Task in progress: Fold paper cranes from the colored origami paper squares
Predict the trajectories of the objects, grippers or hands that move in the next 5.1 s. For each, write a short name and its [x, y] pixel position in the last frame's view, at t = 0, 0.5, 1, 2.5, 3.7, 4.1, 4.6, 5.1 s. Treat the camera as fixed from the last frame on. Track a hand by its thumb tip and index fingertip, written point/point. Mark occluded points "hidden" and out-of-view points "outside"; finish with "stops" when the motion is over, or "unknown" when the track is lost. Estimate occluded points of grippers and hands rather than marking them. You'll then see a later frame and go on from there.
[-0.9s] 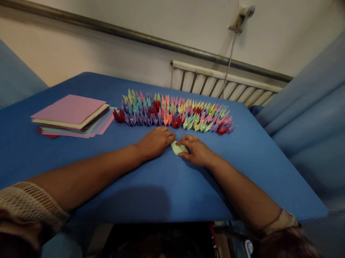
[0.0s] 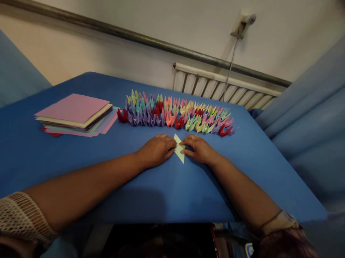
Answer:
light green folded origami paper: [179, 148] [180, 148] [179, 148] [178, 148] [178, 147] [177, 149] [174, 154] [174, 148]
left hand: [176, 150]/[178, 149] [179, 149]/[178, 149] [176, 146]/[174, 147] [174, 153]/[179, 149] [174, 150]/[175, 150] [174, 144]/[178, 141] [173, 145]/[178, 137] [174, 147]/[173, 149]
right hand: [182, 153]/[179, 145] [181, 152]/[179, 146] [182, 145]/[182, 147] [184, 152]/[179, 146] [187, 145]/[186, 145] [180, 147]/[181, 145] [180, 152]/[175, 155] [186, 144]/[180, 141]

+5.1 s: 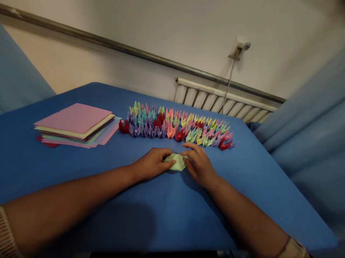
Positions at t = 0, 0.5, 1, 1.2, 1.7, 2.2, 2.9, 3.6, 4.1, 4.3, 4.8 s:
light green folded origami paper: [176, 162] [177, 149] [174, 154] [175, 154] [172, 148] [175, 151] [179, 161] [173, 158] [174, 160] [173, 159] [176, 162]
left hand: [176, 161]/[175, 163] [178, 156]/[175, 154] [176, 149]/[176, 150] [176, 149]/[176, 148] [171, 145]/[172, 143] [174, 147]/[174, 145] [180, 159]/[181, 165] [178, 153]/[177, 157] [179, 157]/[178, 162] [177, 156]/[176, 163] [177, 154]/[174, 167]
right hand: [188, 159]/[183, 155] [176, 161]/[179, 154] [181, 156]/[181, 161] [182, 154]/[183, 160] [180, 159]/[179, 154] [178, 161]/[178, 155] [179, 158]/[182, 158] [183, 154]/[181, 160] [185, 155]/[181, 163] [181, 158]/[181, 163] [184, 158]/[181, 158]

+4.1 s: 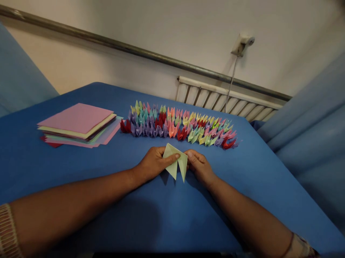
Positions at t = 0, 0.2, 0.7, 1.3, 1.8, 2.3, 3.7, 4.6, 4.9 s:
light green folded origami paper: [176, 160] [175, 159] [178, 161] [177, 165] [176, 167] [178, 160] stops
left hand: [181, 157]/[180, 161] [179, 155]/[178, 163] [179, 153]/[176, 166] [178, 157]/[179, 160] [179, 161]/[178, 162] [176, 153]/[180, 155] [180, 159]/[179, 160] [180, 154]/[175, 151] [178, 157]/[176, 157]
right hand: [187, 154]/[183, 162] [183, 157]/[183, 163] [186, 157]/[183, 157] [184, 160]/[185, 162] [182, 162]/[183, 163] [183, 157]/[186, 155] [180, 158]/[183, 161] [181, 155]/[181, 156] [179, 156]/[179, 159]

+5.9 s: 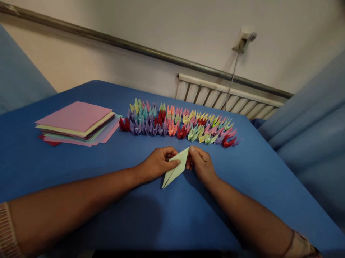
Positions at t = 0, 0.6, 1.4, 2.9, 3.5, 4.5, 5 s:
light green folded origami paper: [177, 166] [181, 164] [177, 152] [178, 151] [180, 146] stops
left hand: [183, 163]/[179, 162] [182, 172]/[180, 166] [181, 156]/[177, 154] [176, 145]/[172, 151] [168, 135]/[176, 144] [176, 148]/[176, 140] [177, 148]/[174, 136]
right hand: [191, 147]/[187, 160] [193, 144]/[189, 154] [176, 159]/[179, 157] [185, 150]/[186, 153] [185, 149]/[186, 153] [189, 146]/[188, 148] [188, 147]/[188, 148]

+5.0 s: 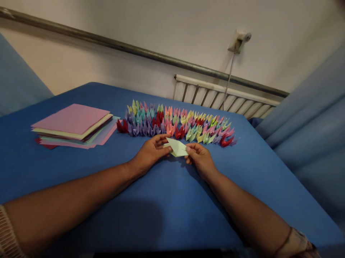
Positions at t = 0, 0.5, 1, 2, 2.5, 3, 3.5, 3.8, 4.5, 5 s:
light green folded origami paper: [177, 148] [175, 153] [175, 154] [175, 153] [177, 159] [178, 152] [175, 153] [173, 151] [178, 152] [178, 153]
left hand: [174, 148]/[172, 137] [176, 154]/[170, 136] [175, 150]/[170, 137] [175, 150]/[174, 150] [177, 154]/[173, 155] [171, 151]/[169, 156] [166, 152]/[167, 152] [179, 176]/[185, 153] [176, 171]/[173, 153] [176, 160]/[179, 157]
right hand: [186, 147]/[186, 148] [180, 153]/[184, 153] [178, 154]/[179, 158] [180, 156]/[179, 150] [178, 156]/[181, 156] [183, 151]/[184, 152] [179, 164]/[174, 153] [178, 167]/[174, 155] [185, 162]/[189, 150] [180, 160]/[178, 155]

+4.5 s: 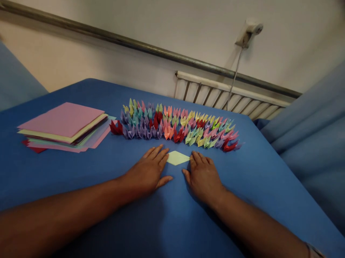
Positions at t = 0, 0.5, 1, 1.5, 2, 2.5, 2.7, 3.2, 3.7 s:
left hand: [173, 179]/[172, 157] [175, 167]/[178, 163] [174, 160]/[174, 162] [173, 160]/[174, 161] [171, 166]/[174, 165] [171, 164]/[175, 162] [173, 158]/[176, 150] [173, 156]/[177, 152] [176, 156]/[178, 152]
right hand: [185, 169]/[188, 155] [179, 166]/[177, 160] [181, 161]/[180, 162] [183, 167]/[176, 160] [183, 169]/[179, 163] [181, 170]/[176, 162] [181, 171]/[175, 162] [179, 170]/[175, 162] [178, 170]/[174, 163]

